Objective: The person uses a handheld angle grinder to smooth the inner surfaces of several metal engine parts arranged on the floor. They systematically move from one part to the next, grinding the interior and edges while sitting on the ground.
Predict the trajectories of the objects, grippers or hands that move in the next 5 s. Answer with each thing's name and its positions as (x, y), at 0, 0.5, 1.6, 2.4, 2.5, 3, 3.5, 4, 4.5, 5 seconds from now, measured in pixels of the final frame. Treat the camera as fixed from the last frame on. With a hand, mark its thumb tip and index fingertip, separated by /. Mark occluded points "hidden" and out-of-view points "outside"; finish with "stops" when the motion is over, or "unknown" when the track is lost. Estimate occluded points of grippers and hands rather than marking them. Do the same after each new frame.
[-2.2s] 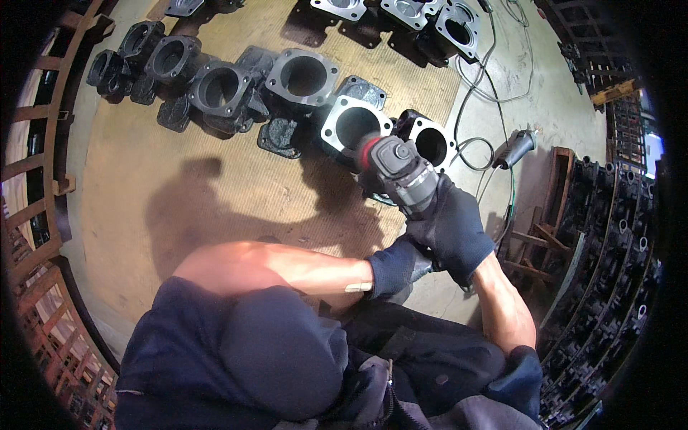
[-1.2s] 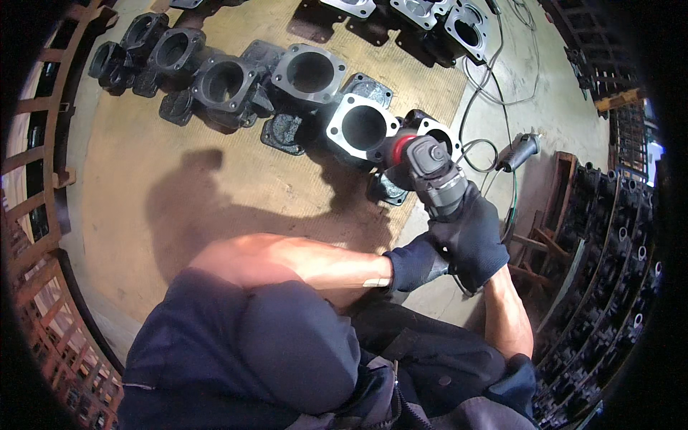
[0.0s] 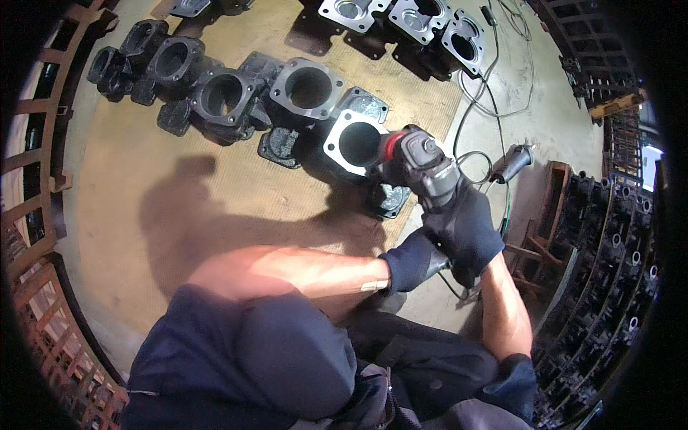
gray angle grinder with red wheel hub: (430, 170) (380, 141) (424, 148) (315, 105) (349, 109) (315, 94) (349, 71) (360, 64) (325, 84) (383, 123)
left hand: (456, 256)/(458, 242) (444, 218)/(447, 198) (452, 234)/(459, 212) (388, 162)/(400, 148) (412, 171)/(424, 158) (400, 146)/(422, 137) (409, 148)/(418, 133) (420, 152)/(426, 135) (394, 156)/(401, 139) (443, 198)/(446, 179)
right hand: (430, 212)/(441, 191) (398, 187)/(409, 156) (408, 192)/(418, 159) (328, 144)/(342, 114) (352, 151)/(370, 122) (349, 128)/(364, 98) (351, 112)/(366, 85) (371, 102)/(381, 81) (337, 126)/(354, 98) (383, 164)/(402, 136)

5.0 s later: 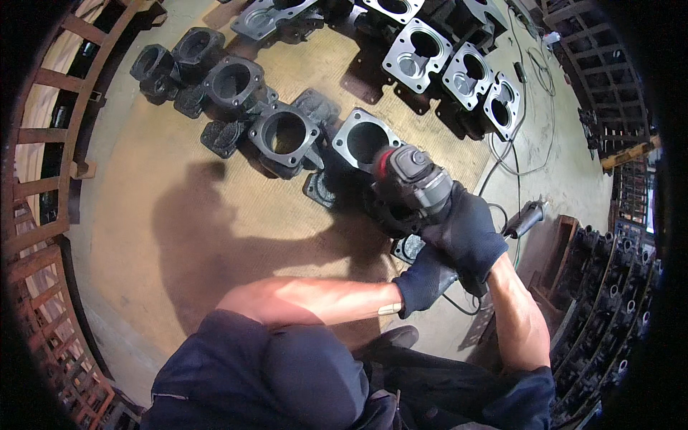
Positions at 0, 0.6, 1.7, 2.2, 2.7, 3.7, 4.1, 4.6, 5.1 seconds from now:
gray angle grinder with red wheel hub: (424, 184) (432, 187) (414, 186) (436, 192) (389, 173) (424, 150) (415, 144) (425, 151) (412, 154)
left hand: (465, 254)/(468, 237) (454, 251)/(463, 239) (458, 247)/(466, 236) (473, 267)/(480, 248) (442, 244)/(451, 230) (462, 228)/(464, 217) (460, 232)/(460, 211) (456, 233)/(462, 212) (466, 238)/(469, 216)
right hand: (422, 224)/(439, 198) (423, 231)/(436, 206) (422, 230)/(437, 202) (439, 237)/(453, 210) (402, 218)/(416, 193) (429, 192)/(441, 170) (421, 187)/(430, 162) (425, 190)/(435, 166) (426, 196)/(440, 171)

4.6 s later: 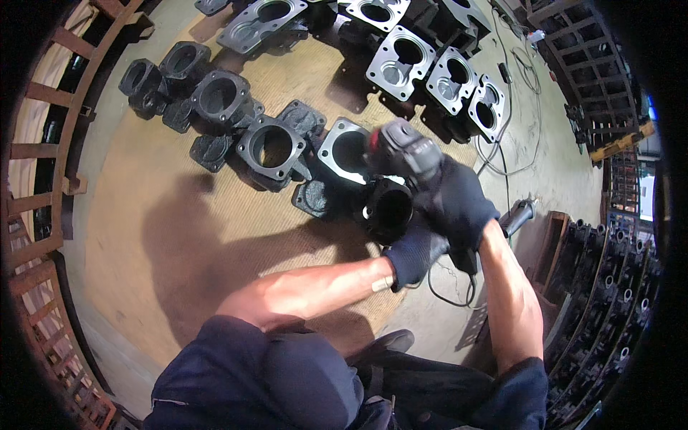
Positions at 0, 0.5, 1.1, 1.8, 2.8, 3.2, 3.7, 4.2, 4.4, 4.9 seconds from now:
gray angle grinder with red wheel hub: (417, 156) (404, 159) (368, 167) (578, 144) (376, 31) (372, 108) (366, 151) (338, 160) (357, 160) (356, 174)
left hand: (451, 236)/(457, 216) (461, 241)/(464, 219) (420, 240)/(426, 224) (459, 150)/(469, 120) (308, 92)/(268, 36) (451, 210)/(438, 185) (434, 201)/(433, 180) (414, 201)/(415, 179) (425, 203)/(430, 181) (428, 224)/(422, 198)
right hand: (419, 196)/(428, 171) (420, 201)/(433, 176) (376, 212)/(391, 185) (557, 190)/(563, 170) (384, 92)/(381, 87) (391, 173)/(375, 138) (378, 195)/(378, 156) (349, 201)/(354, 163) (363, 203)/(373, 163) (350, 217)/(356, 177)

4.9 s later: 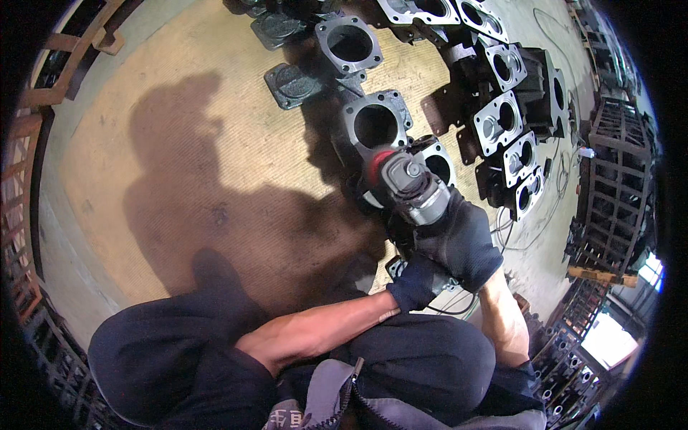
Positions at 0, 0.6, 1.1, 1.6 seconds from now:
gray angle grinder with red wheel hub: (417, 192) (379, 131) (381, 145) (419, 125)
left hand: (447, 261)/(450, 237) (429, 225)/(431, 198) (436, 235)/(441, 214) (446, 212)/(454, 202)
right hand: (408, 232)/(424, 199) (388, 183)/(397, 149) (395, 191)/(408, 157) (413, 168)/(425, 139)

